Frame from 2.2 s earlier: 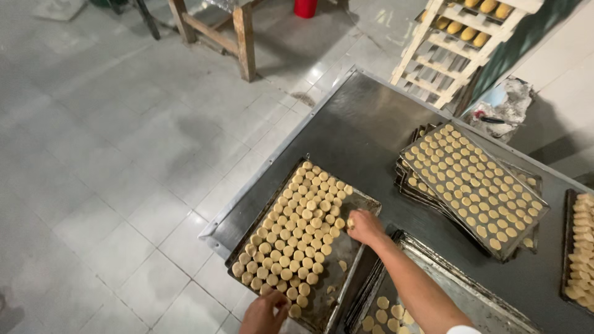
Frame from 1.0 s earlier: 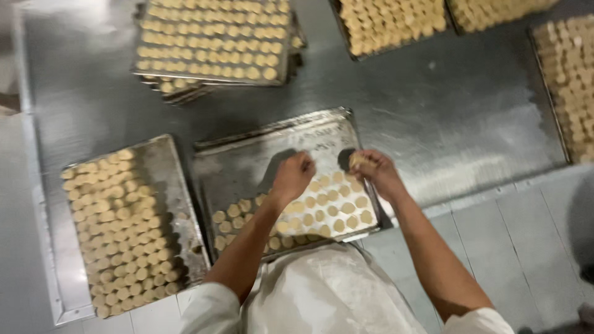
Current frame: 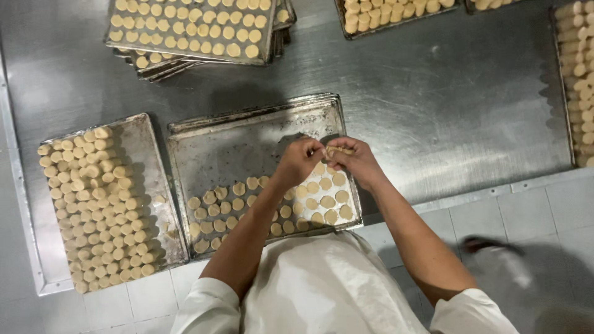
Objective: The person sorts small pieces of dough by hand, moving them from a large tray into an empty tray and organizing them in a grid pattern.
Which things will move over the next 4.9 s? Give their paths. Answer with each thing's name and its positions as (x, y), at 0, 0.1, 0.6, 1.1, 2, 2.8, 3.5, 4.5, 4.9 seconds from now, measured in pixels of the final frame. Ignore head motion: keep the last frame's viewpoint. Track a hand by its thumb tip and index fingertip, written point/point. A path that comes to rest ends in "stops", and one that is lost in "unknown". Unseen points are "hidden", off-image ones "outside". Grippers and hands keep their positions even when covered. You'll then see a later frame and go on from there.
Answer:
stack of dough rounds: (338, 151) (334, 153) (323, 154) (300, 160) (267, 165) (257, 169) (250, 167) (217, 165) (220, 159)
left hand: (324, 152)/(323, 152) (319, 153)/(320, 151) (294, 157)/(288, 163) (283, 163)/(281, 165) (247, 168)/(245, 171) (242, 165)/(244, 161) (232, 172)/(228, 172) (200, 175)/(202, 172) (191, 158)/(190, 159)
right hand: (330, 153)/(330, 147) (330, 154)/(328, 147) (316, 159)/(314, 149) (293, 166)/(290, 156) (262, 166)/(264, 159) (258, 163)/(258, 168) (251, 166)/(248, 168) (210, 173)/(210, 162) (216, 162)/(215, 151)

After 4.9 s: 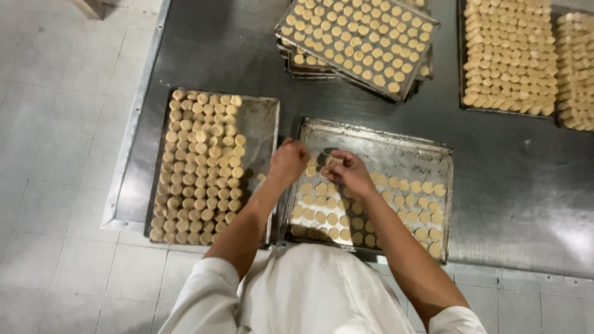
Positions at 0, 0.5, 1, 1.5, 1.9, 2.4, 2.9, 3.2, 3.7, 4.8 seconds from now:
stack of dough rounds: (332, 164) (328, 166) (350, 155) (335, 162) (345, 160) (353, 149) (359, 159) (361, 157) (368, 156) (388, 167)
left hand: (308, 154)/(304, 154) (318, 156)/(319, 156) (300, 153)/(300, 150) (329, 161)/(330, 162) (336, 154)/(335, 156) (339, 150)/(333, 152) (334, 149)/(330, 152) (344, 155)/(337, 154) (361, 156)/(357, 155) (372, 162)/(364, 159)
right hand: (331, 165)/(329, 156) (327, 161)/(325, 162) (343, 161)/(342, 148) (338, 160)/(333, 155) (340, 157)/(340, 162) (347, 154)/(345, 143) (360, 159)/(355, 154) (359, 158)/(358, 152) (366, 157)/(366, 149) (383, 169)/(385, 159)

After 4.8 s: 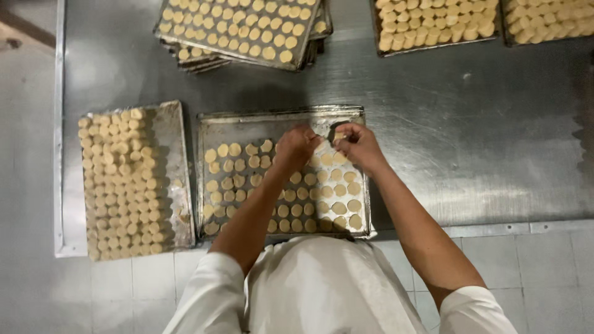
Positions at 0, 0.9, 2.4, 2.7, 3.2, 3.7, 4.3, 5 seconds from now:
stack of dough rounds: (341, 137) (355, 137) (343, 121) (343, 128) (282, 128) hidden hidden hidden
left hand: (321, 137)/(314, 136) (342, 134)/(338, 136) (323, 113)/(320, 114) (319, 117)/(315, 122) (269, 182)/(265, 184) (185, 263)/(187, 260) (168, 282)/(168, 281) (164, 283)/(165, 281)
right hand: (336, 141)/(335, 130) (352, 138)/(350, 128) (343, 118)/(342, 122) (344, 128)/(340, 123) (281, 129)/(278, 123) (193, 169)/(183, 147) (192, 162)/(186, 153) (199, 185)/(180, 168)

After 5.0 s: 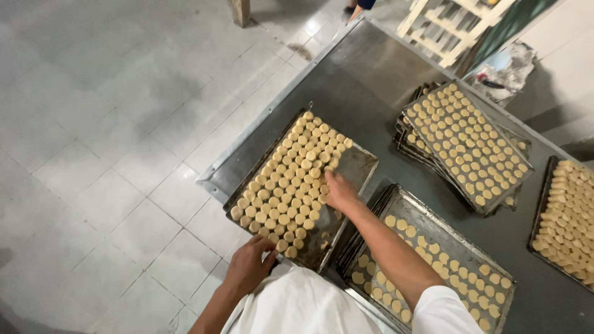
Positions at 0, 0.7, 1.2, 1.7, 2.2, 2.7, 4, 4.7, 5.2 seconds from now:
stack of dough rounds: (329, 173) (375, 192) (414, 242) (462, 275) (440, 261) (429, 251) (401, 227) (384, 214) (405, 263)
left hand: (275, 252)/(273, 250) (345, 209)/(345, 204) (403, 235)/(396, 237) (439, 247)/(437, 245) (427, 242)/(422, 242) (421, 241)/(414, 238) (390, 210)/(385, 210) (375, 205)/(369, 206) (330, 225)/(324, 221)
right hand: (327, 194)/(327, 171) (383, 194)/(381, 185) (411, 241)/(408, 232) (457, 270)/(457, 263) (439, 259)/(437, 253) (427, 251)/(426, 243) (397, 226)/(395, 216) (380, 214)/(377, 205) (405, 261)/(398, 256)

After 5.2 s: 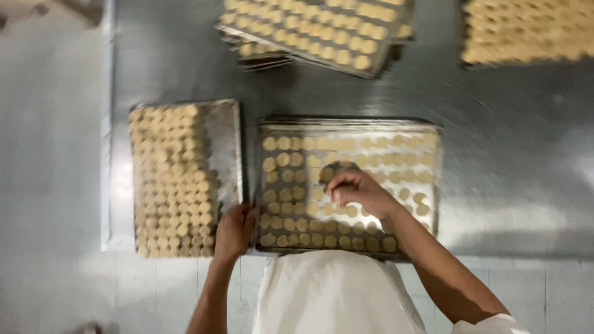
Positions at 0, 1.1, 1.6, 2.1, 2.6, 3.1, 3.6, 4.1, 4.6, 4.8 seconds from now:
metal baking tray with spaced dough rounds: (346, 188) (378, 192) (374, 212) (342, 72) outside outside stops
stack of dough rounds: (338, 194) (481, 252) (478, 298) (492, 164) (472, 10) (364, 120) (310, 184) (321, 197) (323, 202) (333, 201)
left hand: (252, 213)/(248, 210) (296, 224)/(286, 207) (269, 198)/(274, 194) (236, 111)/(247, 120) outside/(226, 12) (286, 135)/(284, 129) (296, 191)/(293, 183) (297, 198)/(296, 194) (305, 210)/(305, 205) (300, 204)/(301, 200)
right hand: (333, 195)/(330, 189) (486, 242)/(482, 237) (477, 285)/(469, 276) (492, 145)/(485, 130) outside (361, 119)/(359, 106) (303, 191)/(300, 173) (318, 192)/(320, 188) (319, 208)/(318, 195) (327, 203)/(327, 194)

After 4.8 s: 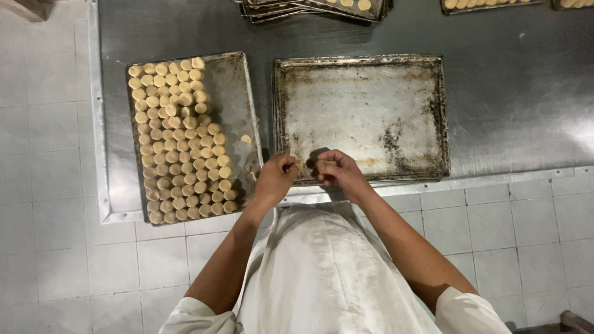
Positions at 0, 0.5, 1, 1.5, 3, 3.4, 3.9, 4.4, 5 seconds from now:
stack of dough rounds: (325, 167) (331, 162) (347, 165) (345, 163) (370, 157) (381, 154) (388, 157) (397, 150) (407, 150)
left hand: (297, 167)/(297, 165) (305, 167)/(299, 165) (323, 158)/(323, 156) (338, 162)/(337, 160) (356, 159)/(349, 159) (353, 155)/(348, 157) (381, 151)/(378, 152) (382, 151)/(375, 152) (389, 142)/(383, 143)
right hand: (320, 168)/(319, 162) (322, 167)/(325, 158) (346, 165)/(344, 155) (342, 164)/(341, 156) (362, 160)/(362, 162) (382, 159)/(379, 151) (390, 157)/(385, 148) (394, 156)/(391, 145) (403, 154)/(400, 142)

